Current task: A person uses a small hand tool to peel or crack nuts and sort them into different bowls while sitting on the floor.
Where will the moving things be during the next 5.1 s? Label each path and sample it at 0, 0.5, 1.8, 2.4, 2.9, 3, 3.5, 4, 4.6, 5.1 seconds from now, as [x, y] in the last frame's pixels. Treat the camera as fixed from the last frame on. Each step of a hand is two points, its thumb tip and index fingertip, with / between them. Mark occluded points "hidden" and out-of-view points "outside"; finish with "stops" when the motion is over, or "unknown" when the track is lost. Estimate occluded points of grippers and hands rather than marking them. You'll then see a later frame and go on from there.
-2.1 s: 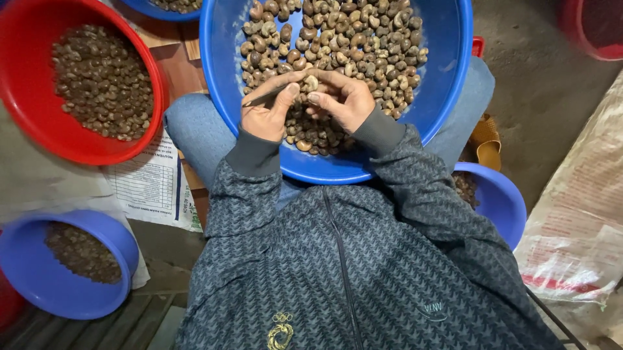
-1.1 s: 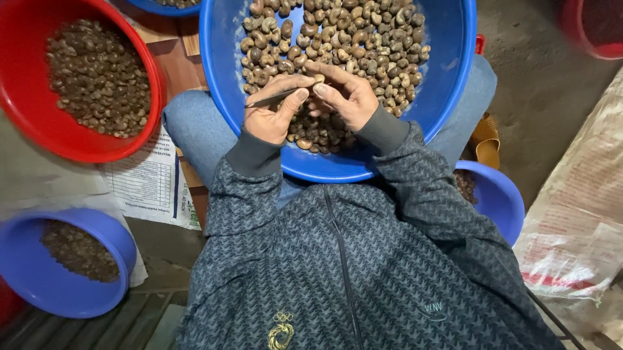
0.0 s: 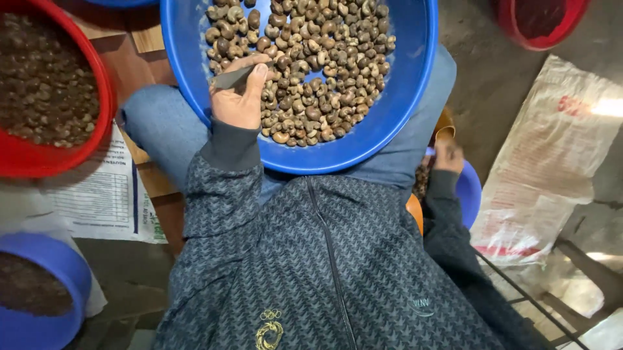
small dark knife: [237, 77] [229, 78] [250, 86] [259, 91] [263, 89] [262, 88] [248, 85] [239, 82] [242, 87] [243, 85]
brown cashew nut: hidden hidden hidden [293, 77] [293, 81] [294, 80] [286, 75] [278, 70] stops
left hand: [263, 71]/[263, 60] [256, 71]/[256, 60] [268, 77]/[266, 68] [278, 89]/[281, 77] [284, 87]/[289, 77] [282, 87]/[288, 78] [283, 70]/[279, 62] [267, 72]/[268, 63] [275, 71]/[279, 64] [273, 73]/[275, 64]
right hand: [440, 143]/[443, 147] [455, 141]/[468, 134] [309, 65]/[311, 56] [295, 82]/[287, 62] [298, 88]/[289, 68] [298, 87]/[289, 67] [283, 83]/[280, 57] [279, 84]/[278, 50] [286, 77]/[282, 48] [290, 79]/[283, 50]

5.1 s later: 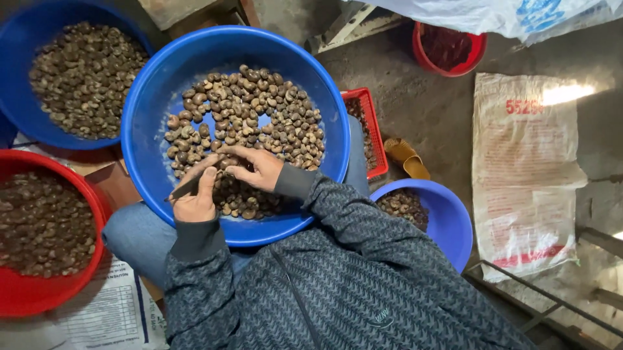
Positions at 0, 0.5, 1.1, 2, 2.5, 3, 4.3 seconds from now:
small dark knife: [192, 184] [192, 186] [188, 187] [193, 185] [186, 182] [184, 179] [180, 179]
left hand: [214, 167]/[215, 159] [212, 167]/[215, 159] [209, 168]/[210, 160] [215, 167]/[216, 158] [206, 164]/[207, 158] [203, 160]/[204, 156] [198, 165]/[200, 157]
right hand: [230, 166]/[220, 146] [236, 155]/[222, 142] [231, 165]/[219, 146] [233, 162]/[219, 148] [342, 125]/[346, 108] [408, 198]/[415, 198] [236, 120]/[235, 104]

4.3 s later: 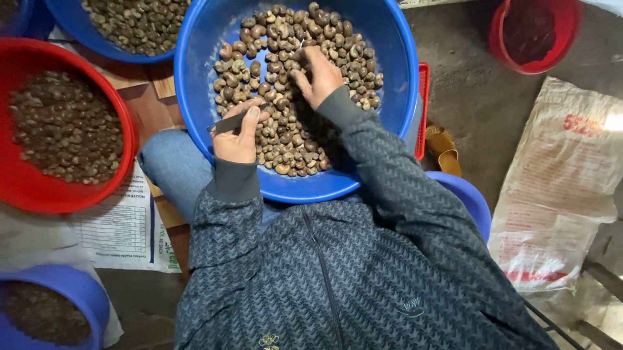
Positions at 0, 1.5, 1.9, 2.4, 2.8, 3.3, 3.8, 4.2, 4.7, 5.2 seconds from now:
tan cashew nut: hidden [277, 105] [278, 102] [278, 101] [279, 104] [281, 102] [278, 100] [417, 90] hidden hidden
left hand: [255, 112]/[257, 104] [267, 108]/[272, 99] [266, 108]/[270, 100] [260, 108]/[264, 100] [260, 107]/[265, 99] [261, 107]/[265, 99] [268, 108]/[272, 100] [259, 107]/[261, 99] stops
right hand: [298, 73]/[302, 54] [281, 107]/[284, 96] [281, 106]/[284, 100] [281, 106]/[284, 97] [278, 110]/[281, 97] [278, 110]/[279, 96] [279, 105]/[280, 97] [415, 96]/[422, 83] [430, 186]/[439, 188] [367, 62]/[369, 43]

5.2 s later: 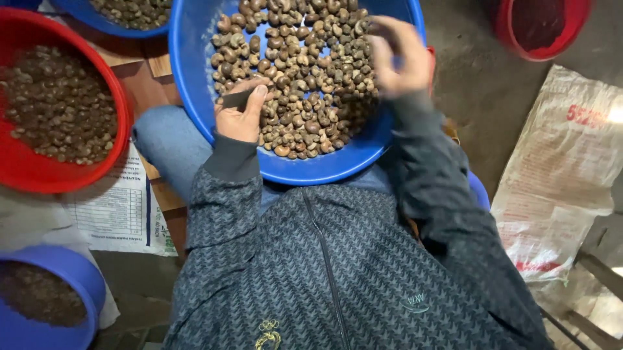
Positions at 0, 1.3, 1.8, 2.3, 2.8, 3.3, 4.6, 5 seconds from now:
left hand: [262, 91]/[264, 82] [269, 92]/[274, 83] [261, 90]/[263, 79] [263, 91]/[267, 81] [269, 92]/[272, 84] [266, 92]/[270, 84] [266, 93]/[271, 83] [274, 97]/[276, 87]
right hand: [375, 41]/[379, 20] [281, 89]/[277, 68] [283, 84]/[279, 71] [283, 90]/[280, 75] [284, 89]/[281, 75] [285, 85]/[283, 78] [288, 90]/[282, 78] [288, 91]/[282, 77]

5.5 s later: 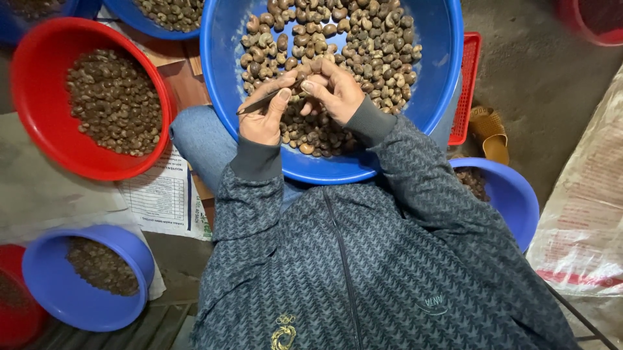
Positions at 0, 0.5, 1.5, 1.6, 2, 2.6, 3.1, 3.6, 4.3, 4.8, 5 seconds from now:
dark brown cashew nut: [302, 78] [304, 76] [301, 84] [301, 83] [304, 87] [304, 88] [305, 90] [306, 90] [304, 86] stops
left hand: [288, 94]/[291, 82] [283, 91]/[287, 81] [277, 86]/[281, 78] [277, 86]/[282, 77] [285, 87]/[289, 81] [291, 89]/[293, 83] [292, 89]/[295, 83] [292, 89]/[296, 83] [284, 85]/[291, 75] stops
right hand: [306, 87]/[300, 73] [307, 84]/[302, 73] [304, 93]/[303, 82] [304, 94]/[302, 81] [302, 98]/[305, 82] [304, 97]/[307, 85] [307, 99]/[307, 86] [309, 100]/[307, 86] [300, 93]/[304, 80] [305, 92]/[308, 75] [305, 92]/[310, 74]

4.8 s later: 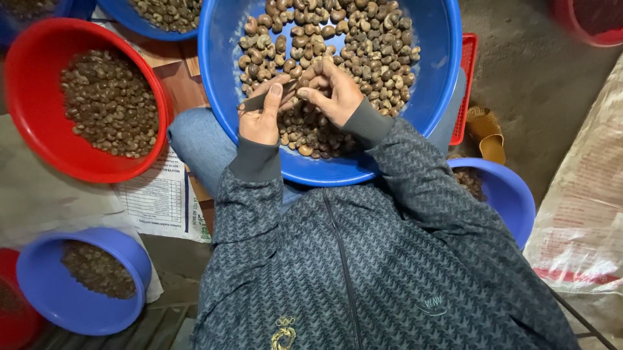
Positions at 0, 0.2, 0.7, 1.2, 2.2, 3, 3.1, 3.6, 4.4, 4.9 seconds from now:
small dark knife: [262, 100] [263, 101] [262, 99] [260, 98] [264, 100] [261, 98] [261, 98] [263, 99] [287, 101] [275, 98]
left hand: [278, 89]/[285, 78] [279, 90]/[287, 81] [276, 87]/[286, 78] [275, 86]/[286, 76] [277, 87]/[291, 79] [273, 85]/[288, 78] [274, 86]/[287, 78] [275, 86]/[289, 79] [276, 88]/[293, 83] [255, 83]/[280, 81]

